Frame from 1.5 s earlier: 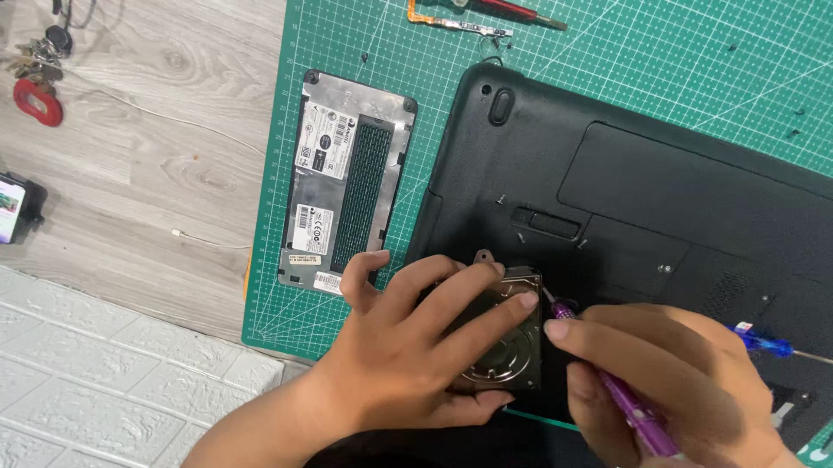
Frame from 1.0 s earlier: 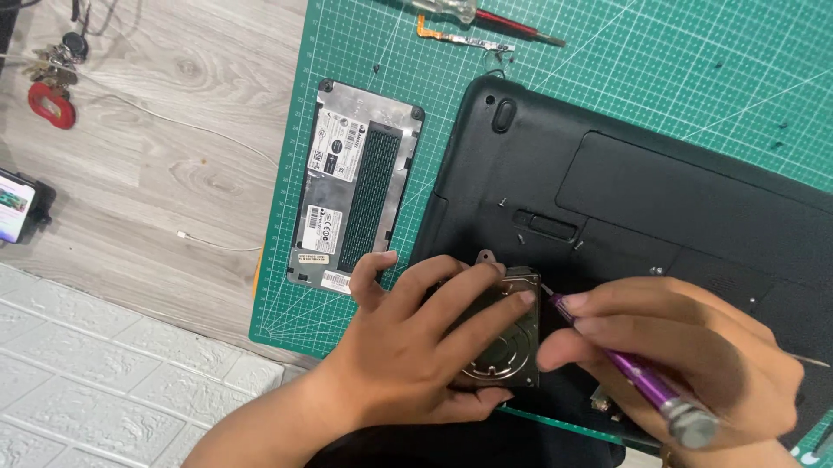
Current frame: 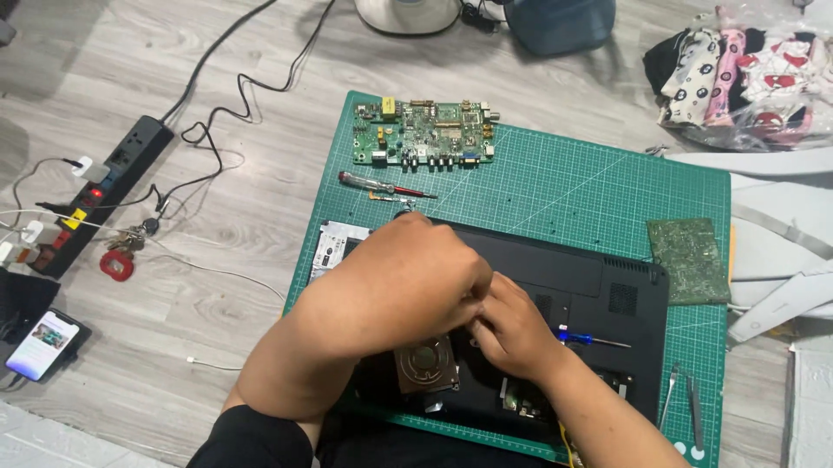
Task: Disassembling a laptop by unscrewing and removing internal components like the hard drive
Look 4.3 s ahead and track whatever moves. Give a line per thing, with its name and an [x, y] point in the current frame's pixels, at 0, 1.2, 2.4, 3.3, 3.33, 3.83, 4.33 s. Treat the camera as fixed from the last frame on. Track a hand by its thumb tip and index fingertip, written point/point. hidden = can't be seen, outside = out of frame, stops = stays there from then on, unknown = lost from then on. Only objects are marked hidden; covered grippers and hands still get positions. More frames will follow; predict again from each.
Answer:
left hand: [469, 287]/[449, 298] [459, 295]/[453, 304] [461, 303]/[449, 304] [450, 309]/[432, 318] [451, 311]/[433, 318] [467, 310]/[439, 304] [461, 302]/[441, 308]
right hand: [467, 313]/[462, 312] [460, 304]/[458, 307] [481, 301]/[476, 319] [456, 304]/[470, 318] [457, 305]/[470, 317] [467, 306]/[471, 316] [461, 302]/[472, 315]

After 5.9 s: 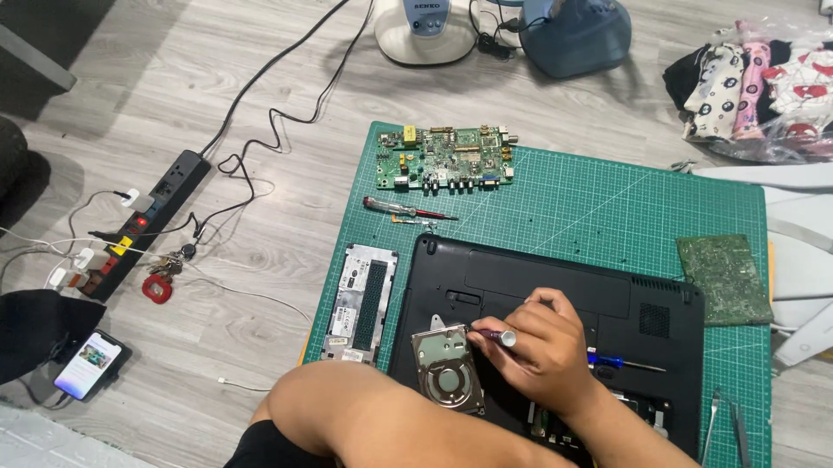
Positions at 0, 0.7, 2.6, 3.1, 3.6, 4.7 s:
purple precision screwdriver: [491, 335] [498, 325] hidden hidden outside [755, 456]
left hand: outside [477, 295]/[475, 261] unknown

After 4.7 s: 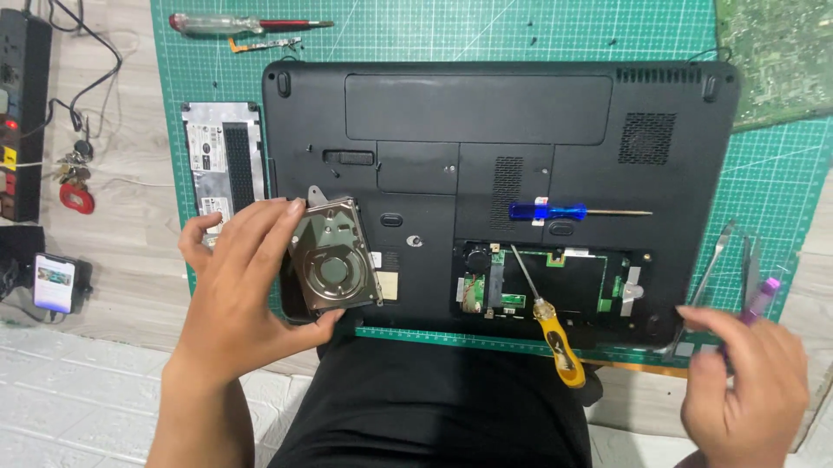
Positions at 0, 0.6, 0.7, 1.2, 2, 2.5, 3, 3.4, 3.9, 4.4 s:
purple precision screwdriver: [754, 311] [723, 240] [723, 240] [723, 240] [723, 240] [723, 240] hidden hidden hidden hidden
yellow-handled screwdriver: [547, 319] [547, 319] [552, 320] [565, 302] [697, 346] [718, 292] [684, 282] [679, 282] [672, 259] [646, 267]
left hand: [339, 300]/[300, 209] [390, 342]/[341, 234] [413, 354]/[367, 249] [229, 258]/[159, 198] [257, 231]/[224, 178] [283, 271]/[282, 237] [524, 323]/[558, 293] [516, 319]/[556, 287] [515, 317]/[552, 286] [513, 328]/[546, 289]
right hand: [714, 340]/[686, 315] [588, 372]/[607, 312] [522, 360]/[562, 314] [558, 335]/[546, 310] [745, 370]/[730, 340] [761, 279]/outside [725, 290]/[802, 285] [733, 303]/[792, 295] [705, 277]/[742, 239] [680, 314]/[701, 363]

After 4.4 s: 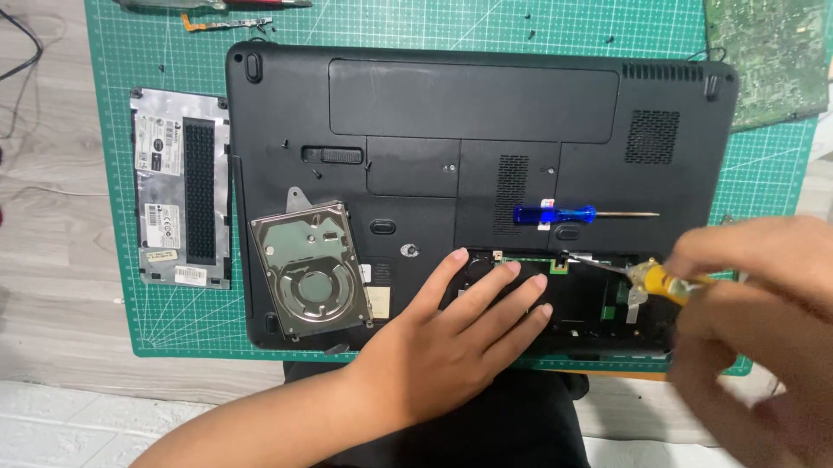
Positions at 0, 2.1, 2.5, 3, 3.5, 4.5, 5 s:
yellow-handled screwdriver: [661, 279] [670, 304] [660, 315] [668, 303] [629, 308] [676, 359] [627, 402]
left hand: [513, 350]/[546, 305] [487, 207]/[526, 210] [487, 219]/[528, 229] [502, 232]/[546, 228] [578, 283]/[611, 286] [498, 213]/[526, 194] [530, 236]/[573, 232]
right hand: [694, 328]/[721, 380] [673, 318]/[690, 311] [645, 311]/[651, 300] [660, 307]/[681, 300] [638, 316]/[695, 330] [679, 331]/[629, 348] [651, 459]/[600, 410]

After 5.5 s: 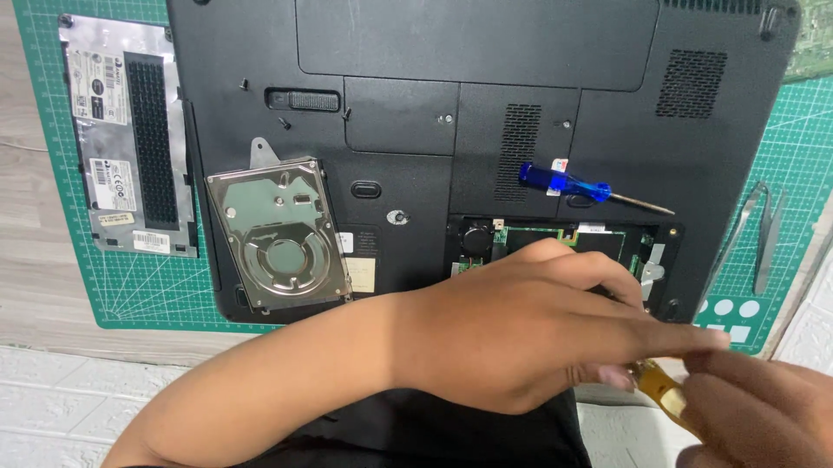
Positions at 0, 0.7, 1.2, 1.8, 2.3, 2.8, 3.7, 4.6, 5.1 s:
yellow-handled screwdriver: [655, 382] [643, 380] [637, 372] [642, 371] [638, 373] [632, 373] [624, 384] [636, 416] [640, 375]
left hand: [623, 370]/[710, 341] [640, 411]/[652, 378] [633, 399]/[624, 383] [640, 410]/[648, 378] [634, 415]/[659, 379] [626, 404]/[639, 370] [629, 427]/[638, 386] [621, 429]/[663, 407] [631, 404]/[678, 403]
right hand: [685, 434]/[693, 416] [641, 423]/[698, 433] [648, 426]/[687, 343] [666, 435]/[669, 348] [671, 426]/[665, 360] outside/[643, 394] [633, 463]/[624, 378] unknown

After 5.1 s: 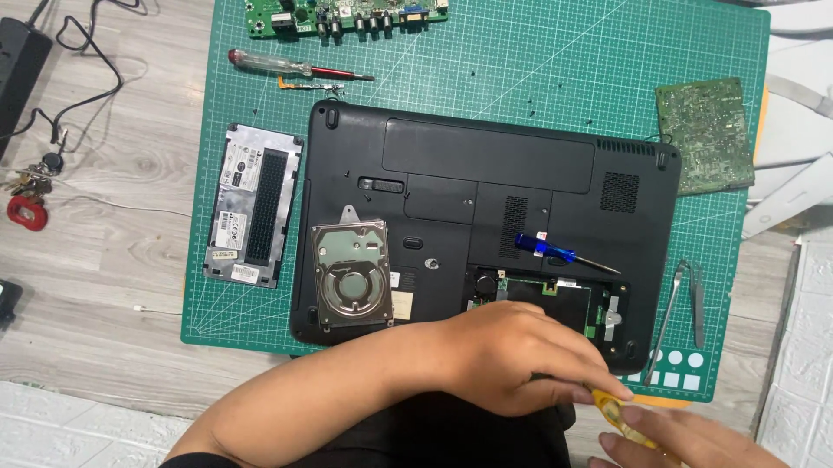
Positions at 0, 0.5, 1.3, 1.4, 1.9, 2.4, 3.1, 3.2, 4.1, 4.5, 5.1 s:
yellow-handled screwdriver: [605, 402] [592, 399] [591, 396] [590, 398] [596, 372] [596, 376] [605, 344] [617, 321] [497, 201] stops
blue-handled screwdriver: [568, 256] [568, 256] [568, 256] [568, 256] [568, 256] [568, 256] [568, 256] [568, 256] [642, 277] [619, 294] [609, 296]
left hand: [590, 399]/[620, 396] [580, 416]/[627, 384] [586, 403]/[619, 394] [587, 407]/[603, 389] [586, 376]/[605, 362] [582, 382]/[602, 365] [579, 340]/[586, 337] [587, 330]/[590, 323] [495, 231]/[512, 245] [496, 228]/[510, 242] [506, 235]/[510, 250]
right hand: [628, 467]/[615, 405] [613, 462]/[618, 427] outside/[595, 416] [612, 452]/[598, 387] [624, 438]/[590, 373] [599, 425]/[595, 384] [639, 426]/[655, 344] [689, 387]/[712, 343] [640, 279]/[652, 270] [625, 303]/[680, 300] [615, 304]/[665, 302]

